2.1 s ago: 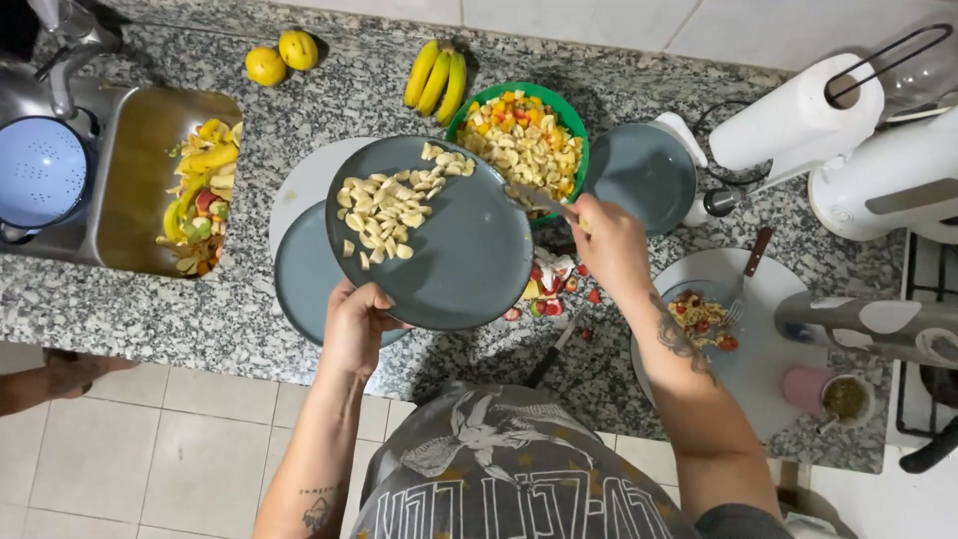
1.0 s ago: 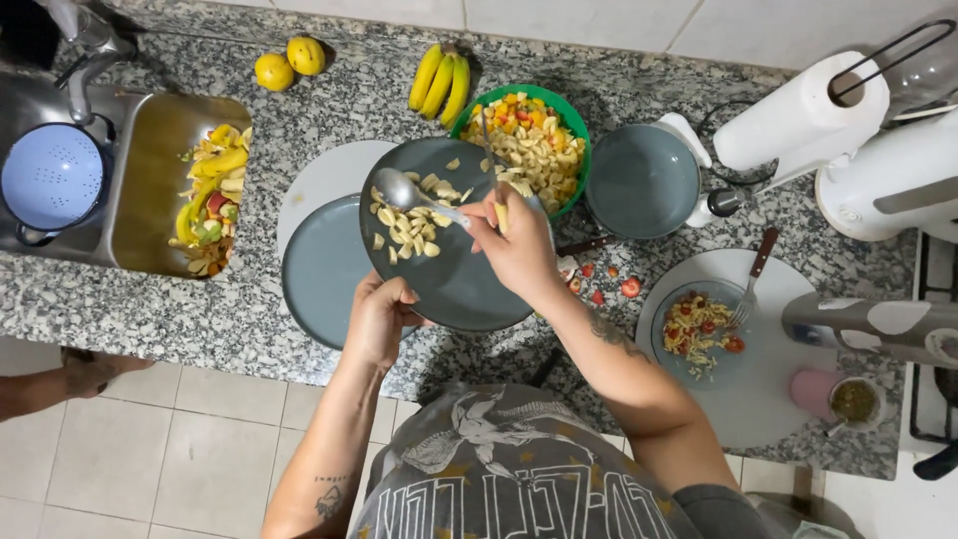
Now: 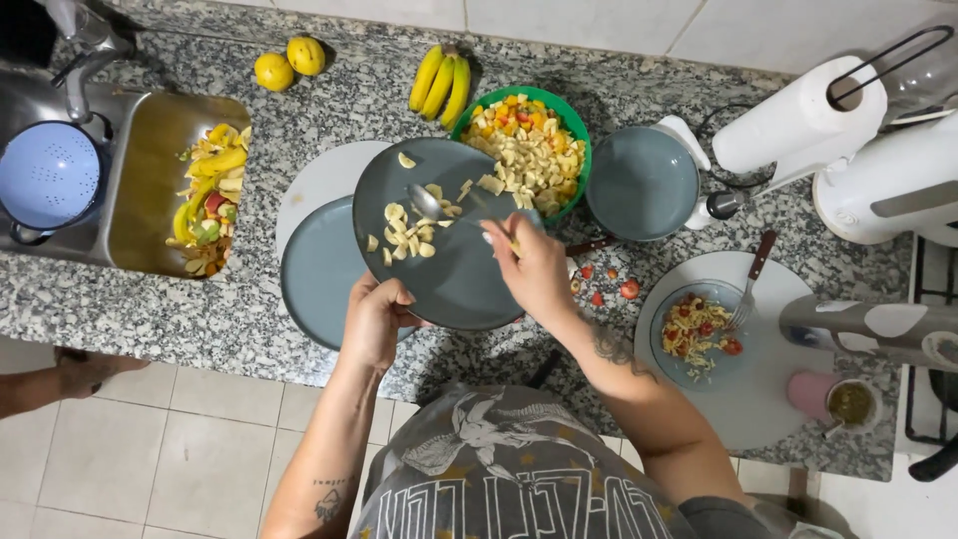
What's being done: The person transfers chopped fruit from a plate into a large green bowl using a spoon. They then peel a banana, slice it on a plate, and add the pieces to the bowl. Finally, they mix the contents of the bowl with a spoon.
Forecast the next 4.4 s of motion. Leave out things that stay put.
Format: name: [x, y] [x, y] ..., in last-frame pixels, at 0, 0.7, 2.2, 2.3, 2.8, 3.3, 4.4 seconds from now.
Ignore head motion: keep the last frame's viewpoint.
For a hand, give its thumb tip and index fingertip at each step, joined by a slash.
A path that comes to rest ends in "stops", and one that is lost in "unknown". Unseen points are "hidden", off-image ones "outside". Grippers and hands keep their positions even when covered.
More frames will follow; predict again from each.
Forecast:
metal spoon: [451, 214] [496, 214] [445, 235] [427, 263] [497, 201] [486, 205] [494, 201]
yellow-handled knife: [506, 237] [542, 244] [533, 221] [511, 244] [564, 206] [550, 206] [526, 225]
left hand: [407, 298]/[412, 276] [395, 300]/[399, 279] [413, 303]/[417, 281] [415, 303]/[420, 283] [408, 311]/[414, 288] [404, 309]/[411, 285] [399, 317]/[407, 290]
right hand: [492, 234]/[509, 253] [529, 236]/[537, 243] [497, 247]/[526, 261] [478, 269]/[504, 281] [535, 223]/[553, 238] [524, 222]/[541, 237] [519, 214]/[526, 230]

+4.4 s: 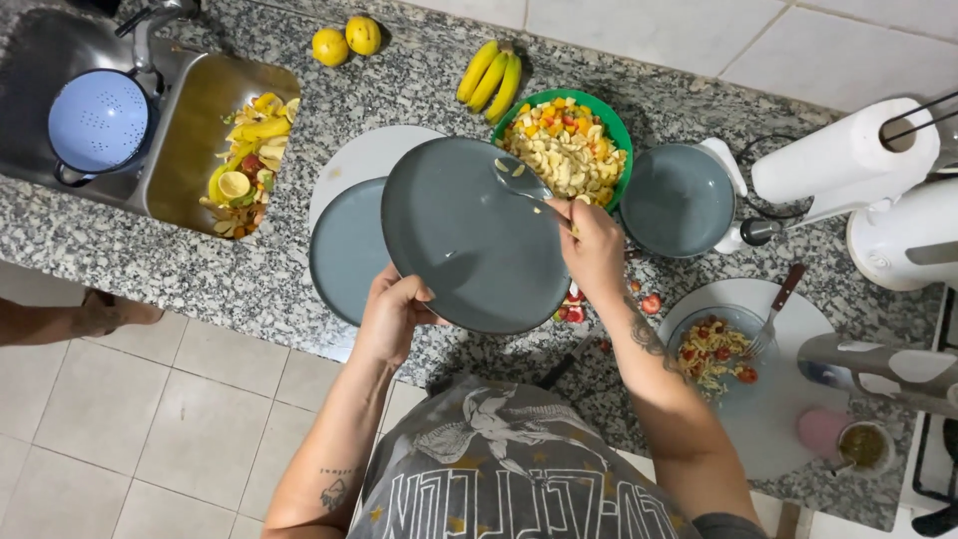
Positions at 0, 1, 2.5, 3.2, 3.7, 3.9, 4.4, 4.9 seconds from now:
grey-blue plate: [477, 235] [421, 275] [381, 292] [381, 296] [368, 321] [357, 333] [307, 372] [319, 316]
metal spoon: [534, 193] [555, 206] [586, 203] [602, 134] [604, 157] [576, 150] [587, 207] [619, 229]
yellow-handled knife: [563, 220] [604, 225] [649, 214] [656, 149] [640, 168] [597, 164] [632, 237] [691, 273]
left hand: [429, 294]/[438, 269] [373, 344]/[380, 323] [343, 369]/[346, 350] [341, 370]/[334, 370] [331, 395]/[322, 402] [325, 412]/[329, 393] [287, 448]/[284, 439] [317, 387]/[312, 378]
right hand: [557, 209]/[563, 225] [589, 216]/[596, 228] [622, 218]/[639, 230] [635, 155]/[645, 163] [638, 171]/[634, 173] [598, 171]/[600, 169] [625, 227]/[628, 243] [651, 267]/[664, 285]

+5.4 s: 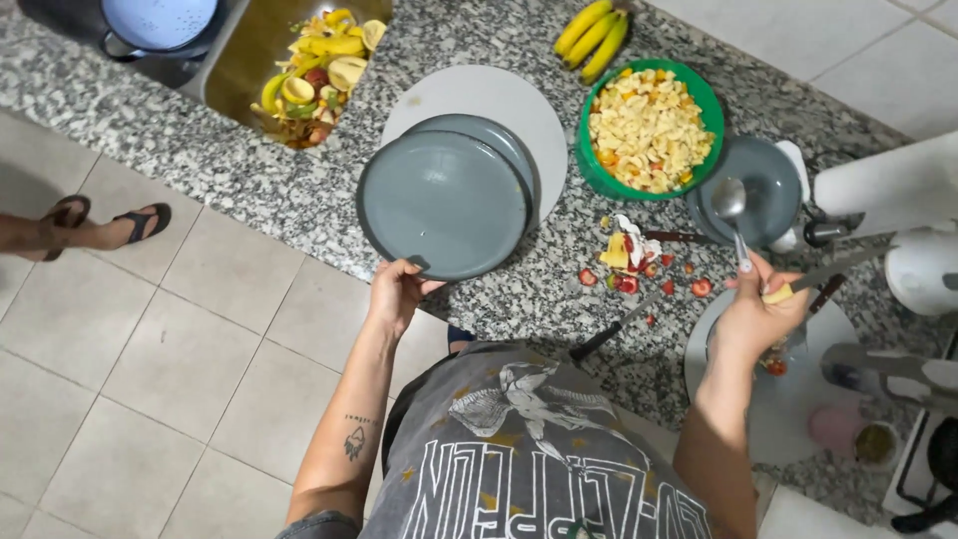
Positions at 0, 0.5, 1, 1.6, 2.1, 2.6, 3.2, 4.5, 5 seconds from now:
grey-blue plate: [443, 205] [449, 200] [445, 202] [433, 206] [383, 240] [360, 283] [342, 262] [217, 280] [359, 219]
grey-blue plate: [465, 184] [465, 184] [465, 184] [465, 184] [465, 184] [465, 184] [465, 184] [448, 194] [612, 139]
metal spoon: [735, 223] [720, 188] [730, 119] [749, 137] [727, 126] [718, 143] [736, 144] stops
yellow-handled knife: [801, 283] [771, 228] [792, 142] [786, 170] [737, 124] [753, 112] [549, 210] [541, 186] [723, 201]
left hand: [420, 270]/[416, 265] [426, 251]/[426, 258] [421, 251]/[422, 257] [398, 264]/[401, 265] [359, 317]/[355, 326] [348, 370]/[348, 372] [318, 347]/[320, 340] [227, 365]/[222, 343] [337, 289]/[341, 273]
right hand: [750, 267]/[769, 288] [737, 224]/[751, 242] [749, 151]/[769, 164] [774, 168]/[779, 181] [757, 152]/[749, 141] [736, 138]/[745, 141] [532, 227]/[548, 233] [516, 224]/[528, 207] [664, 215]/[686, 212]

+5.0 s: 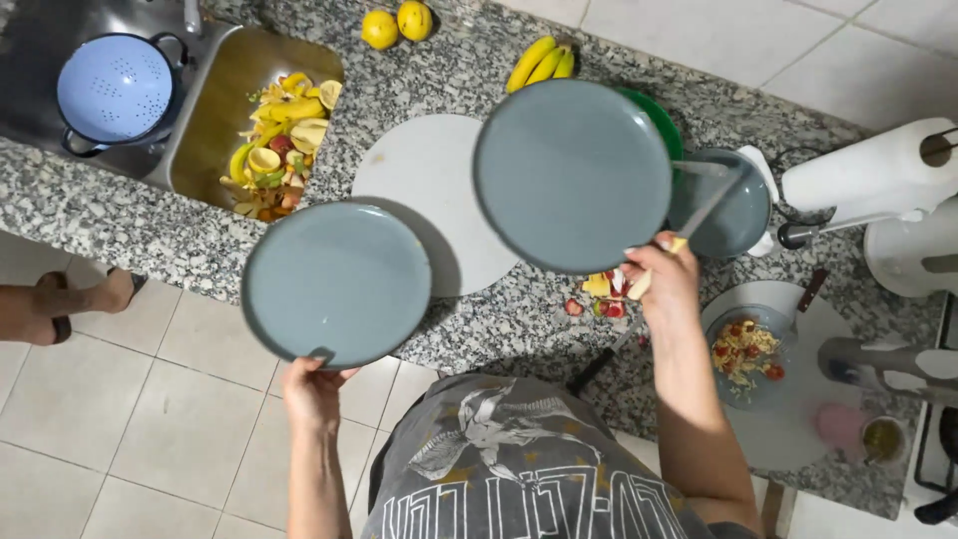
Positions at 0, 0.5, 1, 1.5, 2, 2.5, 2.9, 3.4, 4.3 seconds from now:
grey-blue plate: [337, 284] [425, 243] [430, 246] stops
grey-blue plate: [572, 177] [616, 155] stops
yellow-handled knife: [687, 232] [686, 230] [704, 228] [747, 230] [540, 207] [327, 162] [279, 168] [189, 135] [126, 110]
left hand: [321, 364]/[323, 346] [394, 299]/[393, 301] [385, 304]/[402, 335] [387, 337]/[396, 354] [315, 331]/[325, 340] [200, 312]/[215, 314] [77, 245]/[102, 242] outside outside
right hand: [632, 250]/[653, 246] [639, 231]/[668, 229] [667, 227]/[683, 236] [708, 218]/[722, 237] [505, 209]/[526, 224] [302, 173]/[323, 189] [256, 180]/[269, 193] [171, 141]/[179, 158] [116, 125]/[118, 135]

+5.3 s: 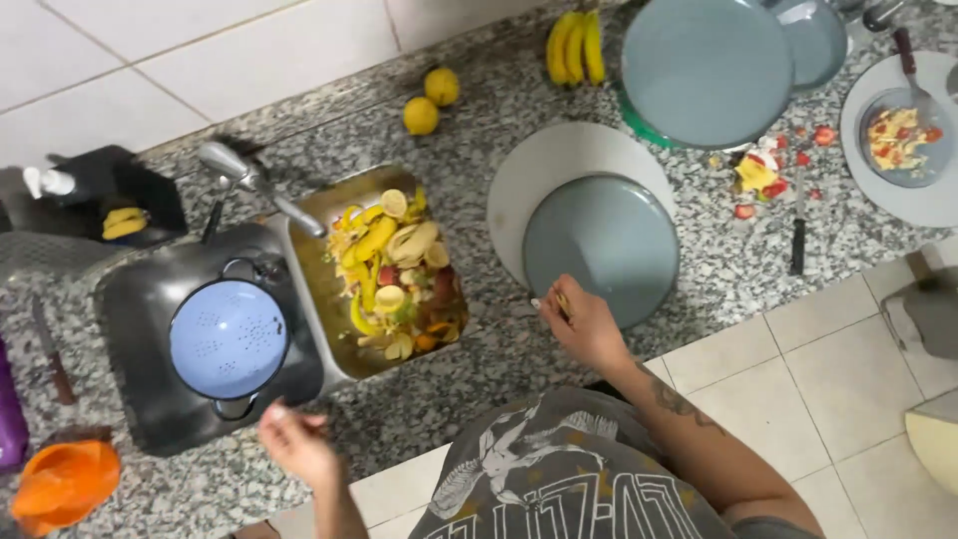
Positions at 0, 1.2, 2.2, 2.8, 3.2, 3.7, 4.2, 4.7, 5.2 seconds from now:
yellow-handled knife: [563, 304] [917, 346] [873, 307] [790, 366] [813, 406] [819, 423] [845, 414] [806, 403] [803, 401]
bunch of bananas: [575, 48] [693, 209] [638, 189] stops
single banana: hidden hidden [779, 335] [770, 418] [806, 463] [819, 484] [788, 445] [802, 471] [801, 465]
left hand: [276, 413]/[278, 406] [746, 175]/[740, 163] [785, 306]/[771, 302] [780, 374]/[795, 376] [791, 418]/[811, 426] [819, 428]/[837, 447] [790, 435]/[778, 405] [832, 468]/[838, 443] [826, 459]/[829, 440]
right hand: [540, 303]/[564, 312] [874, 340]/[900, 363] [823, 302]/[846, 326] [757, 379]/[749, 385] [775, 441]/[803, 435] [784, 457]/[818, 452] [862, 428]/[834, 416] [808, 470]/[796, 422] [813, 453]/[794, 403]

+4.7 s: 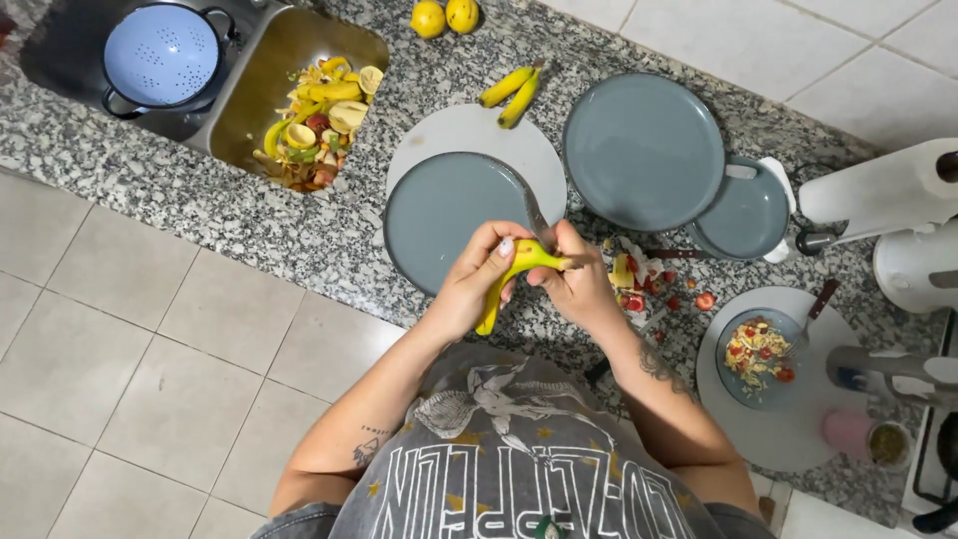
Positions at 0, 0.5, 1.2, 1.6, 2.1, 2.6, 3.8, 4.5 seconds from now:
yellow-handled knife: [540, 225] [538, 222] [536, 254] [548, 252] [562, 249] [578, 245] [678, 251] [637, 286]
single banana: [510, 271] [513, 268] [507, 258] [467, 214] [479, 218] [540, 255] [615, 225] [581, 252]
strip of banana peel: hidden hidden [514, 280] [514, 305] [576, 334] stops
left hand: [505, 241]/[528, 232] [508, 239]/[529, 236] [490, 212]/[503, 207] [440, 181]/[458, 179] [472, 181]/[486, 177] [547, 226]/[557, 212] [566, 247]/[568, 230] [575, 255]/[575, 253]
right hand: [525, 280]/[538, 251] [530, 263]/[540, 234] [503, 283]/[526, 269] [518, 328]/[538, 313] [617, 290]/[634, 289] [545, 249]/[558, 229] [645, 234]/[655, 212] [592, 277]/[630, 242]

